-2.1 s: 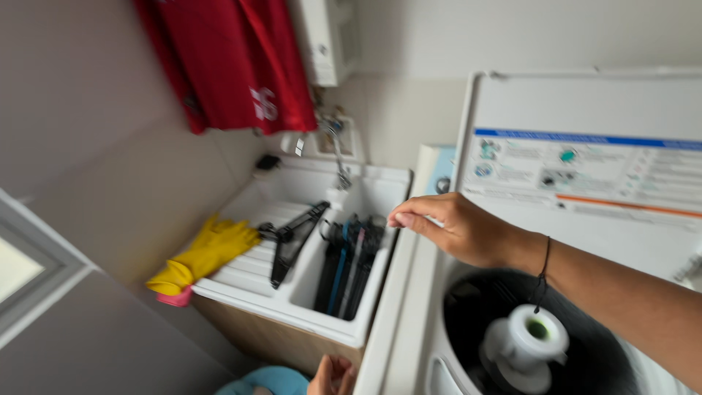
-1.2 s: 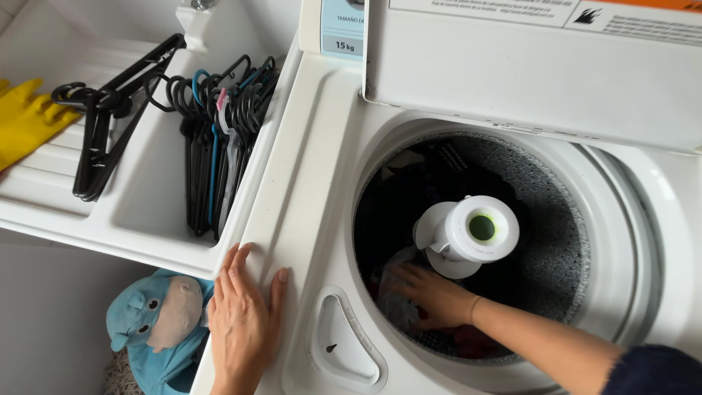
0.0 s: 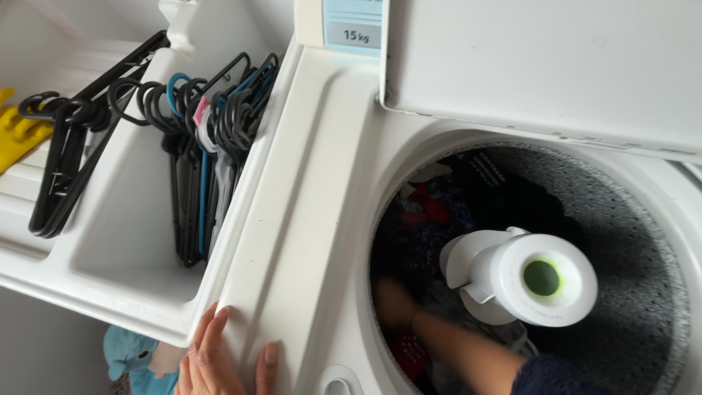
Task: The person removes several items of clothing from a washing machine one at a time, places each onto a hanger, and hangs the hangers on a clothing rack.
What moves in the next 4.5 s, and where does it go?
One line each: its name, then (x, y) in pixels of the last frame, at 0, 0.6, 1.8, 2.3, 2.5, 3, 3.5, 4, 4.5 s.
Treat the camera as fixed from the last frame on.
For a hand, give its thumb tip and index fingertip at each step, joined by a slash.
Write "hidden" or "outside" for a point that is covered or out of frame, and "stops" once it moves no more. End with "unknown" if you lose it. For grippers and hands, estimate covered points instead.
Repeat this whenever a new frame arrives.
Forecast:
left hand: (270, 340)/(221, 313) (268, 342)/(221, 312) (431, 373)/(362, 231) (378, 144)/(431, 87) unknown
right hand: (379, 303)/(379, 303) (419, 264)/(418, 251) (528, 293)/(470, 280) unknown

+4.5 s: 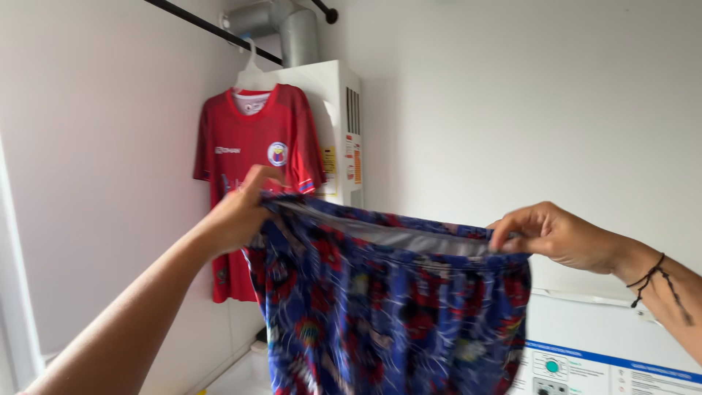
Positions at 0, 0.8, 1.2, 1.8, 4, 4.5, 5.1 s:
blue Spider-Man pajama pants: (393, 313) (392, 264) (387, 305) (370, 229) (508, 312) (479, 282) (450, 313)
left hand: (265, 216)/(283, 185) (270, 131)/(251, 127) (241, 206)/(261, 218) (207, 90)/(219, 87) outside (400, 347)/(379, 335) (407, 207)/(380, 177)
right hand: (502, 249)/(493, 254) (518, 163)/(515, 161) (491, 223)/(488, 220) (499, 109)/(495, 109) outside unknown

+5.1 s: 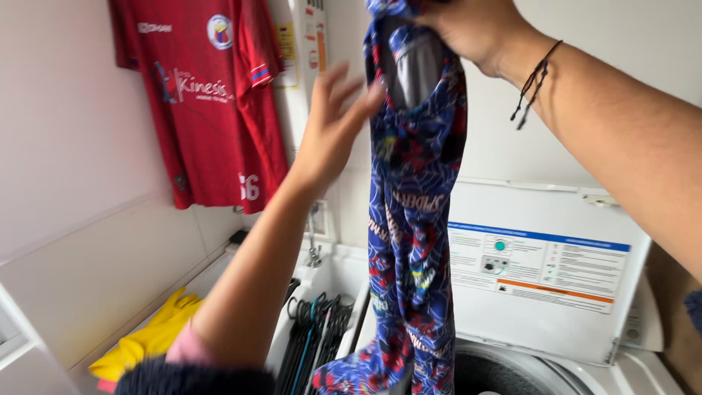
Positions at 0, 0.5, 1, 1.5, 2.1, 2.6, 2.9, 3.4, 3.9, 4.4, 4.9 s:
blue Spider-Man pajama pants: (415, 208) (365, 218) (332, 190) (292, 189) (301, 148) (277, 250) (298, 333) (336, 381) outside stops
left hand: (375, 96)/(346, 64) (285, 75)/(292, 62) (208, 80)/(190, 68) (69, 32)/(82, 16) (94, 74)/(118, 57) (150, 166)/(178, 177) (190, 270)/(220, 282) (250, 341)/(266, 350) (272, 364)/(267, 369) (245, 374)/(233, 375) (265, 361)/(262, 365)
right hand: (404, 17)/(411, 6) (388, 24)/(398, 47) (444, 52)/(442, 51) (444, 23)/(427, 21) (423, 32)/(405, 41) (372, 175)/(375, 187) (387, 231)/(395, 244) (402, 287)/(402, 302) (383, 330)/(379, 332) (355, 328)/(353, 329) (313, 313)/(317, 301)

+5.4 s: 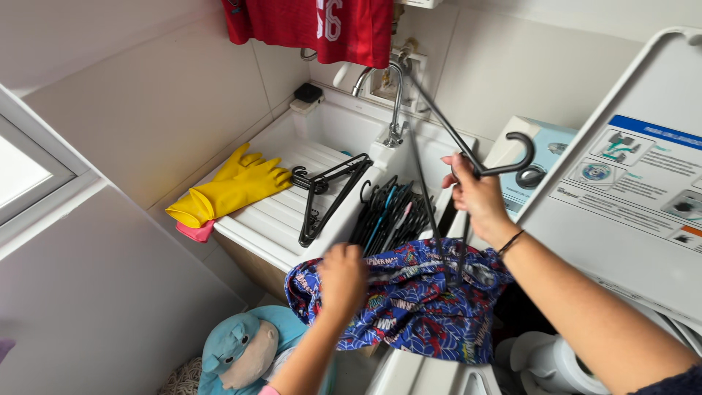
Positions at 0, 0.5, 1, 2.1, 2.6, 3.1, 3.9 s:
blue Spider-Man pajama pants: (406, 302) (399, 302) (398, 283) (412, 296) (418, 299) (400, 286) (391, 285)
black plastic hanger: (448, 176) (395, 157) (412, 206) (441, 222) (442, 219) (415, 199) (391, 197)
left hand: (360, 261)/(353, 255) (337, 266)/(346, 247) (304, 209)/(315, 192) (360, 218)/(356, 213) (399, 235)/(375, 191) (360, 197)/(359, 184) (329, 195)/(327, 183)
right hand: (456, 155)/(445, 162) (441, 153)/(398, 171) (449, 186)/(444, 219) (450, 195)/(454, 215) (450, 192)/(455, 216) (469, 221)/(467, 211) (478, 219)/(473, 204)

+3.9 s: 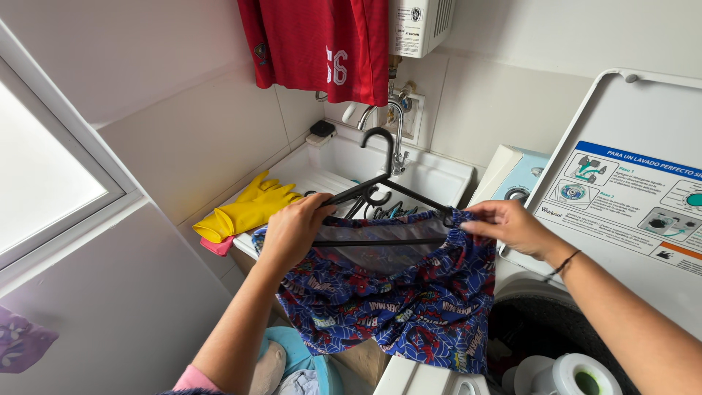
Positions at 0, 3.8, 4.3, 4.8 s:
blue Spider-Man pajama pants: (386, 294) outside outside outside

